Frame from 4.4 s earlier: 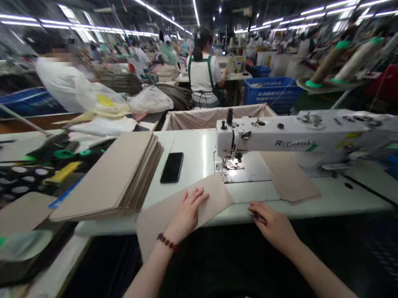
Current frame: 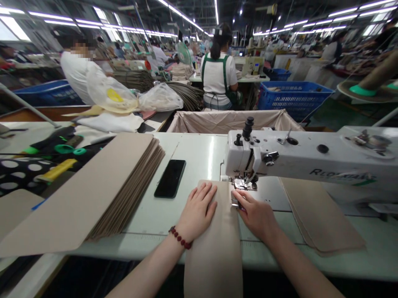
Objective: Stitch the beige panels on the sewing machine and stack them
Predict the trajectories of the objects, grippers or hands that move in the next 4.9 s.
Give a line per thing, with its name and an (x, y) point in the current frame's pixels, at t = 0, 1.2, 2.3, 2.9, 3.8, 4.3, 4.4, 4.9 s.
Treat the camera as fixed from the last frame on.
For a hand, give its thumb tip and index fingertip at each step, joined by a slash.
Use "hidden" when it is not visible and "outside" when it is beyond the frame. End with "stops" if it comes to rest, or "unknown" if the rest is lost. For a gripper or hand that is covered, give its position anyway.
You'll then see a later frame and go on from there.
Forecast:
beige panel: (214, 236) (213, 208) (212, 173) (212, 159) (211, 159) (211, 159) (211, 160) (212, 164)
left hand: (215, 203)/(219, 187) (219, 209)/(224, 195) (220, 209)/(225, 195) (225, 203)/(227, 184) unknown

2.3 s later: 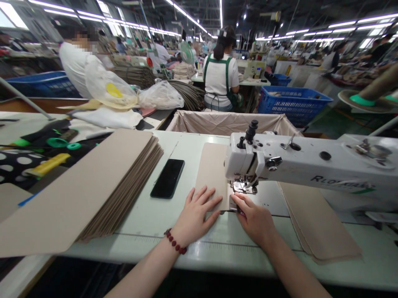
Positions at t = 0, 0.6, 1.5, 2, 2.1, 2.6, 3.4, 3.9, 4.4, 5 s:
beige panel: (213, 175) (213, 162) (213, 161) (213, 160) (213, 161) (213, 163) (198, 246) (202, 251) stops
thread snips: (236, 210) (237, 209) (236, 209) (237, 210) (237, 209) (237, 210) outside outside outside (277, 294)
left hand: (218, 212)/(224, 198) (223, 206)/(226, 187) unknown
right hand: (242, 211)/(231, 195) (242, 210)/(233, 196) (241, 210)/(233, 197) (241, 210)/(233, 197) (241, 210)/(233, 197) (242, 212)/(234, 199) outside/(281, 297) outside outside/(266, 296) (269, 294)/outside

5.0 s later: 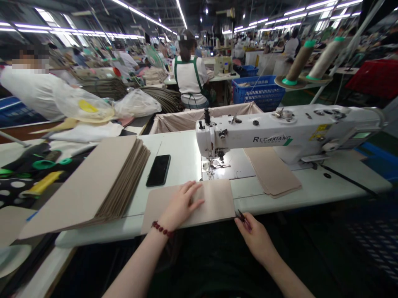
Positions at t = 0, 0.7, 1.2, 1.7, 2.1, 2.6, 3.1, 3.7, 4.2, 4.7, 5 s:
beige panel: (190, 204) (82, 173) (89, 177) (84, 179) stops
beige panel: (273, 170) (273, 170) (273, 170) (273, 174) (220, 209) (197, 207) (201, 210) (201, 209) (200, 207) (199, 204) (199, 202)
thread snips: (243, 219) (262, 198) (270, 198) (277, 198) (251, 196) (216, 194) (217, 187) (215, 187) stops
left hand: (203, 203)/(201, 193) (67, 152)/(66, 161) (121, 175)/(110, 159) (134, 170)/(122, 153) (222, 218)/(227, 198) (194, 205)/(195, 188) (197, 199)/(198, 183) (200, 192)/(202, 175) stops
right hand: (238, 220)/(239, 225) (257, 201)/(257, 191) unknown

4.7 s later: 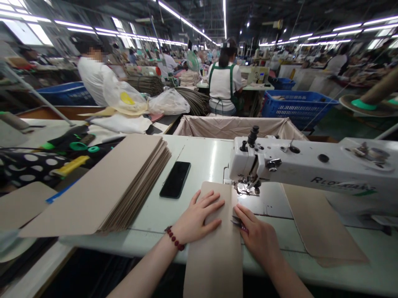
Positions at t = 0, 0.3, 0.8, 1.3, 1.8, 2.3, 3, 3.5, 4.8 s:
beige panel: (215, 236) (215, 233) (215, 217) (216, 197) (216, 181) (217, 170) hidden hidden (189, 218)
thread snips: (239, 222) (239, 222) (239, 222) (240, 221) (240, 222) (241, 222) (240, 221) (241, 221) (250, 231)
right hand: (246, 226)/(235, 207) (246, 225)/(235, 207) (247, 226)/(236, 208) (246, 225)/(236, 207) (247, 226)/(236, 207) (247, 226)/(236, 208) (247, 225)/(236, 208) (246, 225)/(236, 208) (252, 235)/(244, 223)

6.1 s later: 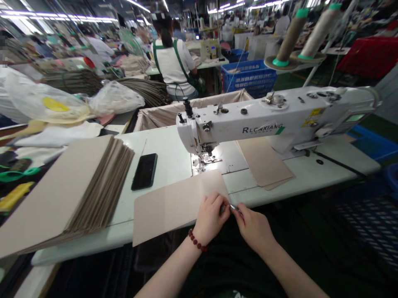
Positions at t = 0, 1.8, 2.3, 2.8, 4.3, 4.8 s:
beige panel: (179, 204) (64, 189) (46, 196) stops
beige panel: (264, 161) (263, 163) (216, 217) (188, 210) (189, 205) (187, 199)
thread snips: (237, 212) (267, 183) (234, 179) (202, 175) stops
left hand: (228, 208)/(228, 209) (93, 186)/(77, 171) (210, 214)/(213, 190) (180, 202)/(178, 185) (188, 188)/(193, 175) (187, 187)/(192, 175)
right hand: (237, 211)/(239, 216) (266, 186)/(265, 181) (196, 276)/(196, 269) (207, 178)/(198, 169) stops

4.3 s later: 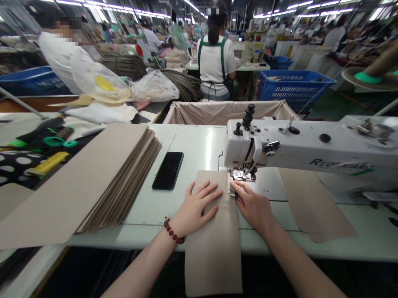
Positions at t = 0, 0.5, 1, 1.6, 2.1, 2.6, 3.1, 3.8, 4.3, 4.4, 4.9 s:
beige panel: (213, 228) (211, 218) (212, 200) (213, 176) (211, 164) (212, 153) (212, 151) (211, 150) (212, 151) (212, 152) (185, 218)
thread snips: (236, 195) (236, 195) (236, 196) (236, 195) (237, 196) (238, 196) (238, 196) (238, 195) (238, 195) (239, 198) (279, 249)
left hand: (216, 206)/(224, 192) (215, 206)/(223, 192) (215, 205)/(223, 192) (215, 206)/(223, 192) (219, 209)/(226, 193) (223, 197)/(227, 179) (223, 193)/(226, 176) (223, 193)/(225, 175) (224, 194)/(223, 173) (222, 189)/(219, 171) (189, 223)/(204, 210)
right hand: (240, 197)/(231, 183) (241, 197)/(231, 183) (240, 198)/(231, 184) (241, 198)/(231, 184) (240, 198)/(232, 184) (240, 197)/(233, 183) (240, 198)/(233, 184) (240, 197)/(233, 185) (241, 199)/(234, 186) (242, 199)/(234, 186) (273, 247)/(267, 243)

